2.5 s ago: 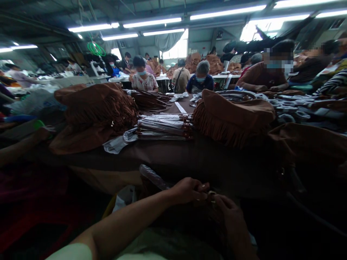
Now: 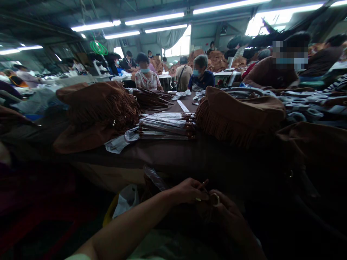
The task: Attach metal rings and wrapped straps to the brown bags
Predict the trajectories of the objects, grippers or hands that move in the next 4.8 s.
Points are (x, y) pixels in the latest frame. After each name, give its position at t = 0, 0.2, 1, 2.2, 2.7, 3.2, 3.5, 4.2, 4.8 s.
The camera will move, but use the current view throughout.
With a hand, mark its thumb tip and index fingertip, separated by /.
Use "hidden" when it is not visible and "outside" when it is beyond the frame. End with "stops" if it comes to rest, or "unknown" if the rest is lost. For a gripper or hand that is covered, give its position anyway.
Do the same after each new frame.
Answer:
gold metal ring: (215, 199) (214, 197) (215, 203) (214, 200) (213, 198) (214, 200) (213, 200) (210, 191) (209, 199)
brown fringed bag: (194, 220) (195, 219) (195, 221) (194, 220) (194, 220) (194, 220) (194, 219) (193, 211) (192, 217)
left hand: (211, 198)/(207, 199) (211, 197)/(207, 198) (210, 201)/(207, 201) (210, 199)/(207, 199) (208, 197)/(205, 197) (209, 198)/(206, 198) (209, 197)/(205, 197) (204, 190)/(202, 190) (204, 198)/(202, 196)
right hand: (218, 203)/(210, 193) (220, 199)/(211, 191) (218, 201)/(211, 197) (218, 197)/(208, 193) (216, 194)/(208, 194) (216, 198)/(207, 195) (215, 196)/(208, 192) (210, 194)/(207, 186) (211, 204)/(202, 191)

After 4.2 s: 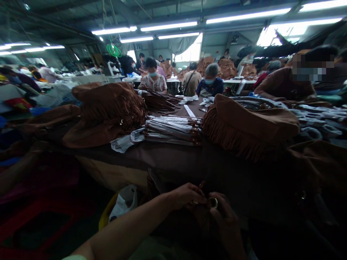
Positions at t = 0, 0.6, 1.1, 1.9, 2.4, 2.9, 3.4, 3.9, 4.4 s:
gold metal ring: (213, 204) (213, 212) (209, 207) (194, 202) (185, 199) (182, 200) (184, 202) (182, 200) (180, 201)
plastic-wrapped brown strap: (158, 182) (156, 184) (156, 184) (152, 184) (150, 180) (145, 178) (147, 180) (142, 179) (143, 179)
brown fringed bag: (194, 223) (192, 230) (189, 231) (172, 226) (165, 225) (164, 222) (163, 225) (162, 221) (161, 223)
left hand: (207, 202)/(205, 201) (207, 210)/(204, 208) (206, 217)/(202, 195) (193, 207)/(185, 201) (192, 205)/(183, 200) (187, 193)/(176, 195) (188, 202)/(180, 201) (184, 190)/(176, 192) (183, 191)/(175, 194)
right hand: (213, 206)/(211, 197) (215, 218)/(205, 202) (207, 210)/(205, 199) (188, 205)/(189, 196) (186, 204)/(187, 194) (182, 203)/(184, 194) (184, 205)/(186, 195) (183, 204)/(184, 197) (182, 205)/(182, 198)

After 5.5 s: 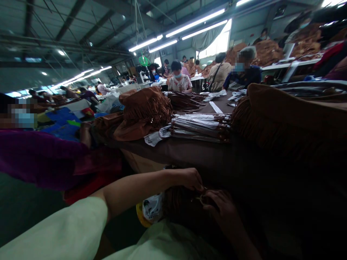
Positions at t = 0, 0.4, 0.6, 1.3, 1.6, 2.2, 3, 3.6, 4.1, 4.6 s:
gold metal ring: (204, 200) (203, 202) (205, 202) (210, 195) (213, 195) (208, 193) (206, 195) (205, 198) (204, 200) hidden
plastic-wrapped brown strap: (170, 168) (169, 167) (169, 168) (169, 172) (172, 171) (170, 169) (169, 169) (168, 168) (168, 169) (175, 175)
brown fringed bag: (187, 211) (186, 212) (187, 213) (188, 213) (191, 213) (189, 211) (189, 212) (188, 212) (187, 212) (194, 221)
left hand: (207, 193)/(202, 191) (203, 195)/(200, 193) (205, 195)/(201, 195) (211, 196)/(203, 191) (214, 196)/(208, 192) (209, 184)/(204, 190) (209, 186)/(204, 190) (208, 192)/(199, 192) (204, 196)/(197, 197) (206, 200)/(200, 199)
right hand: (206, 204)/(205, 195) (206, 205)/(204, 197) (207, 206)/(205, 197) (212, 201)/(211, 192) (214, 201)/(216, 191) (210, 197)/(210, 191) (208, 200)/(208, 193) (207, 201)/(206, 195) (206, 203)/(205, 195) (207, 204)/(205, 195)

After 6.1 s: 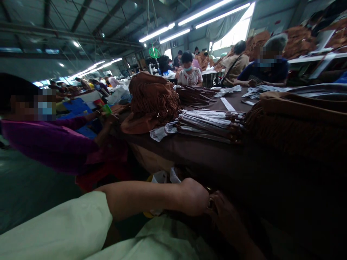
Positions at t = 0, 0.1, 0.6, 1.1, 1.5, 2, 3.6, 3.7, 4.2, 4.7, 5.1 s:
gold metal ring: (210, 203) (213, 204) (214, 202) (216, 198) hidden hidden (219, 192) (221, 192) (219, 198) (211, 198) (215, 195)
plastic-wrapped brown strap: (175, 176) (177, 171) (176, 180) (178, 168) (181, 165) (181, 173) (183, 178) (182, 178) (178, 168) (179, 161) (180, 161)
brown fringed bag: (197, 225) (193, 218) (199, 229) (197, 218) (196, 214) (205, 221) (215, 229) (215, 229) (204, 217) (201, 215) (201, 213)
left hand: (202, 205)/(197, 207) (210, 205)/(197, 212) (210, 207)/(205, 208) (218, 197)/(209, 194) (219, 202)/(211, 199) (207, 200)/(204, 201) (212, 201)/(208, 201) (214, 201)/(210, 201) (216, 198)/(212, 197) (210, 194)/(203, 194) (215, 189)/(210, 188)
right hand: (209, 206)/(209, 203) (211, 207)/(211, 204) (214, 203)/(214, 199) (216, 203)/(216, 189) (216, 207)/(214, 198) (208, 195)/(212, 202) (215, 195)/(218, 202) (218, 195)/(221, 202) (217, 204)/(219, 205) (210, 201)/(216, 210) (216, 196)/(216, 205)

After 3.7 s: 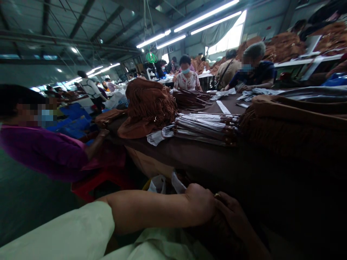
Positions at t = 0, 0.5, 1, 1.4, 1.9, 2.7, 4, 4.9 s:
gold metal ring: (217, 196) (215, 202) (207, 202) (211, 199) (213, 201) (215, 203) (209, 203) (211, 209)
plastic-wrapped brown strap: (178, 183) (174, 172) (175, 165) (176, 165) (179, 179) (176, 180) (178, 168) (173, 175)
brown fringed bag: (211, 234) (200, 222) (197, 220) (198, 218) (211, 230) (210, 231) (194, 221) (195, 226)
left hand: (211, 205)/(207, 205) (212, 202)/(208, 201) (206, 198)/(199, 199) (211, 193)/(206, 192) (210, 204)/(205, 204) (214, 207)/(207, 208) (206, 202)/(199, 202) (208, 208)/(202, 211)
right hand: (214, 199)/(217, 206) (213, 208)/(215, 208) (206, 205)/(213, 214) (211, 200)/(213, 209) (212, 199)/(216, 209) (217, 205)/(220, 213) (207, 202)/(209, 213) (212, 207)/(210, 213)

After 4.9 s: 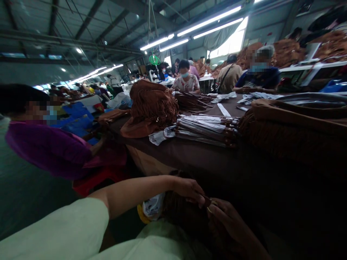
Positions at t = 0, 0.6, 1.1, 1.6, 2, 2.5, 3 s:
gold metal ring: (210, 207) (214, 205) (216, 202) (216, 204) (210, 200) (210, 203) (216, 197)
brown fringed bag: (195, 222) (200, 225) (202, 224) (200, 224) (199, 224) (200, 228) (201, 223)
left hand: (208, 204)/(201, 208) (215, 204)/(205, 209) (215, 204)/(205, 205) (213, 206)/(205, 205) (209, 199)/(201, 202) (210, 205)/(205, 211) (210, 200)/(206, 205)
right hand: (211, 204)/(210, 211) (218, 198)/(213, 210) (221, 194)/(216, 206) (218, 198)/(221, 210) (213, 195)/(217, 209) (212, 198)/(215, 212) (215, 200)/(213, 197)

